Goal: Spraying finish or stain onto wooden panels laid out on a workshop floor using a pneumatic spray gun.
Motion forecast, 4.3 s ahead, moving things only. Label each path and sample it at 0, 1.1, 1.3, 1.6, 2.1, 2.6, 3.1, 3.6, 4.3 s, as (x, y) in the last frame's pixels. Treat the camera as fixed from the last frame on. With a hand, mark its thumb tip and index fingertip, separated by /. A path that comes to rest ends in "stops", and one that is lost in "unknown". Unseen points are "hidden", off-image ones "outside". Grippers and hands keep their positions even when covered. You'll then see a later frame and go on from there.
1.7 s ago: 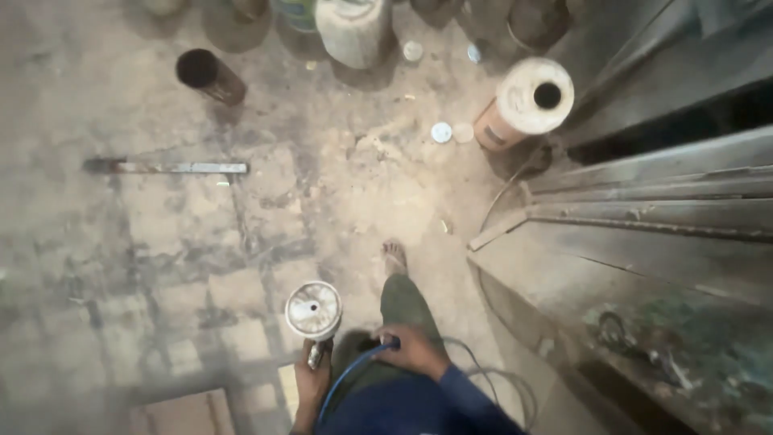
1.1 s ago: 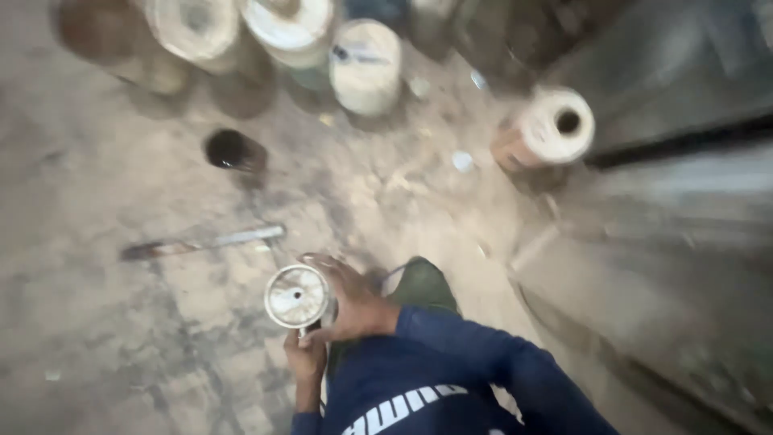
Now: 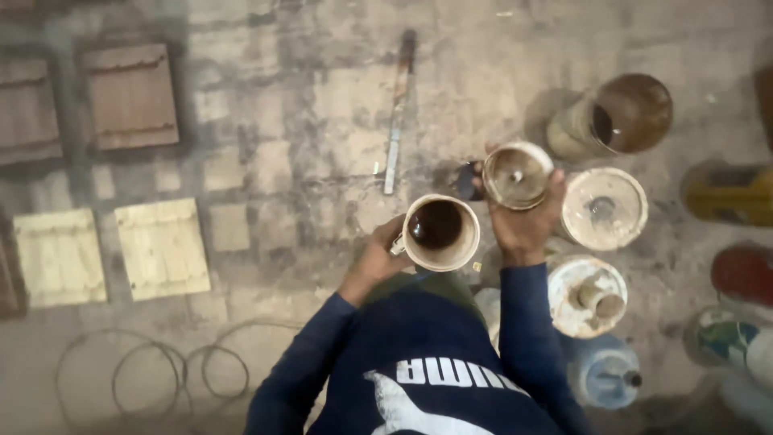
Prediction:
spray gun with white cup: (429, 238) (340, 240) (341, 239) (359, 234) (419, 232) (454, 223) (457, 230) (450, 233) (443, 236)
round spray cup lid: (517, 175) (376, 235) (376, 234) (391, 230) (425, 266) (439, 253) (442, 261) (435, 261) (432, 265)
drip-stained can of dark stain: (470, 181) (470, 181) (476, 188) (479, 178) (536, 180) (596, 146) (578, 132) stops
blue air hose: hidden (454, 276) (459, 275) (453, 275) (387, 294) (332, 268) (328, 267) stops
left hand: (423, 254)/(419, 216) (387, 225)/(383, 211) (384, 227)/(380, 213) (382, 232)/(376, 215) (397, 238)/(402, 221) (430, 239)/(432, 215) (428, 246)/(439, 219) (421, 248)/(432, 220) (418, 249)/(427, 222)
right hand: (558, 176)/(504, 149) (467, 212)/(454, 215) (463, 208)/(457, 210) (478, 209)/(471, 213) (556, 221)/(550, 230) (656, 193)/(651, 187) (642, 199)/(637, 183) (647, 203)/(633, 196) (644, 206)/(626, 208)

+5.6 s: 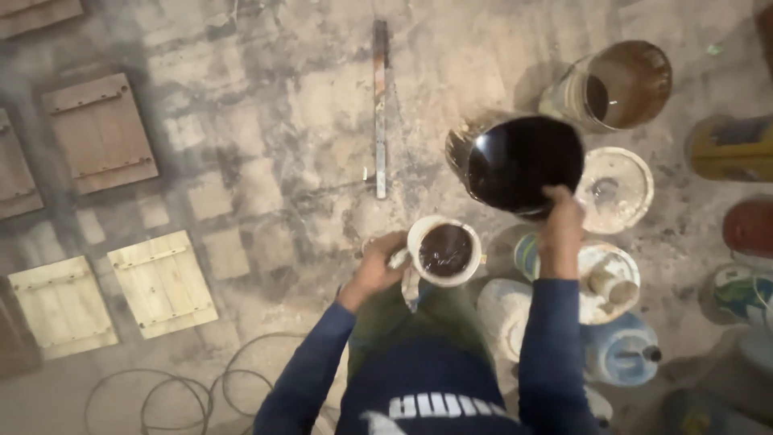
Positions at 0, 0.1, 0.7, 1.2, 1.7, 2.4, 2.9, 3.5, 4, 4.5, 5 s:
spray gun with white cup: (432, 251) (423, 246) (361, 235) (369, 220) (338, 257) (290, 352) (267, 395) (156, 407) outside outside outside
round spray cup lid: (411, 289) (414, 291) hidden hidden (380, 268) outside outside outside outside outside outside
drip-stained can of dark stain: (517, 163) (502, 160) (493, 182) (493, 183) (493, 183) hidden hidden hidden hidden hidden hidden
blue air hose: hidden hidden (345, 266) (368, 311) (401, 386) hidden hidden hidden (96, 386) outside outside
left hand: (410, 258)/(412, 235) (401, 256)/(401, 230) (360, 234)/(350, 216) (362, 241)/(350, 221) (350, 288)/(332, 274) (306, 373)/(281, 358) (288, 418)/(267, 400) (189, 412)/(160, 416) outside outside outside
right hand: (550, 185)/(543, 185) (520, 187)/(510, 191) (462, 201)/(454, 202) (439, 184)/(425, 192) (376, 237)/(355, 251) outside outside outside (142, 357)/(117, 347) (104, 242)/(106, 237) outside

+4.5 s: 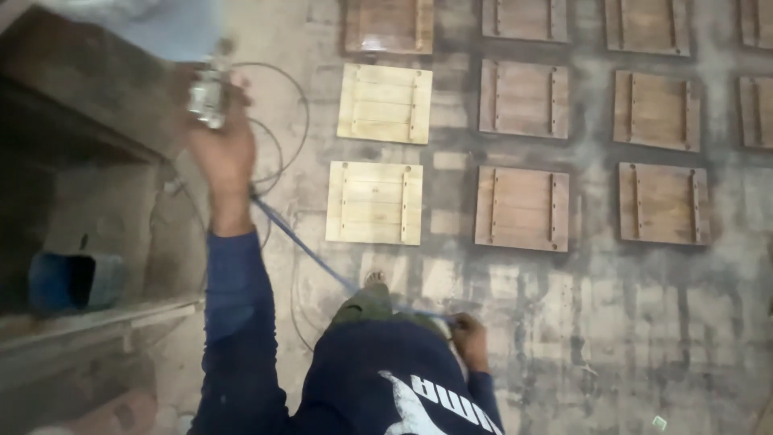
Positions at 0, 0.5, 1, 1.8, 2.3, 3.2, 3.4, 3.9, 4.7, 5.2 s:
spray gun with white cup: (193, 36) outside (413, 14) outside outside (425, 1) outside outside (472, 11) outside
round spray cup lid: (312, 94) outside outside outside outside outside outside outside (465, 7) outside
blue air hose: (338, 278) (451, 166) (483, 49) outside outside outside outside outside outside outside
left hand: (241, 92)/(225, 69) (372, 11)/(361, 4) (421, 19)/(413, 16) outside outside outside/(424, 2) outside/(425, 1) outside (479, 12)/(469, 16) outside
right hand: (448, 320)/(451, 318) (529, 137)/(516, 150) (514, 20)/(510, 23) outside outside outside outside outside outside outside

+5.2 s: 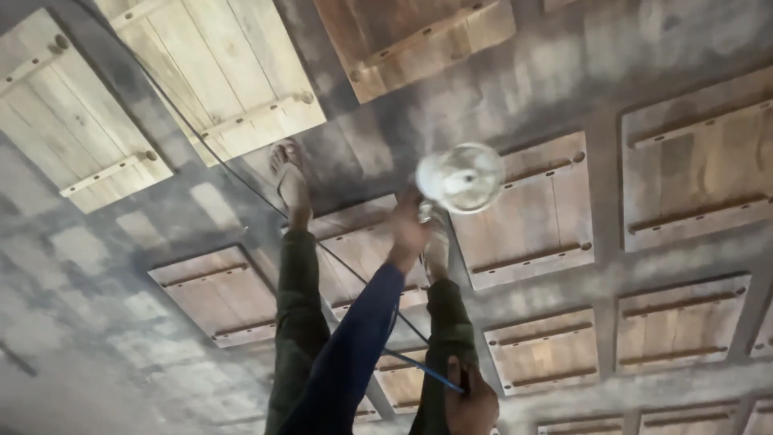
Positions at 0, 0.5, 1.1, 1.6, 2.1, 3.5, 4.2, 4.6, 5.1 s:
spray gun with white cup: (437, 187) (422, 199) (466, 204) (419, 224) (443, 207) (81, 46) (203, 122) outside (92, 9)
round spray cup lid: (469, 178) (441, 182) (499, 193) (432, 205) (465, 189) hidden (191, 74) (143, 25) outside
blue air hose: (405, 359) (407, 362) (432, 336) (430, 348) (431, 349) (176, 300) (116, 335) (63, 274) (44, 290)
left hand: (436, 211)/(427, 187) (425, 214)/(415, 200) (456, 225)/(450, 206) (419, 238)/(411, 227) (443, 224)/(434, 211) (116, 73)/(111, 60) (204, 162)/(209, 149) (88, 23)/(81, 9) (105, 57)/(108, 33)
right hand: (450, 361)/(458, 360) (476, 363)/(481, 366) (490, 317)/(491, 310) (486, 319)/(487, 313) (487, 326)/(489, 319) (257, 285)/(271, 285) (114, 281)/(129, 278) (117, 270)/(137, 269) (114, 265)/(136, 267)

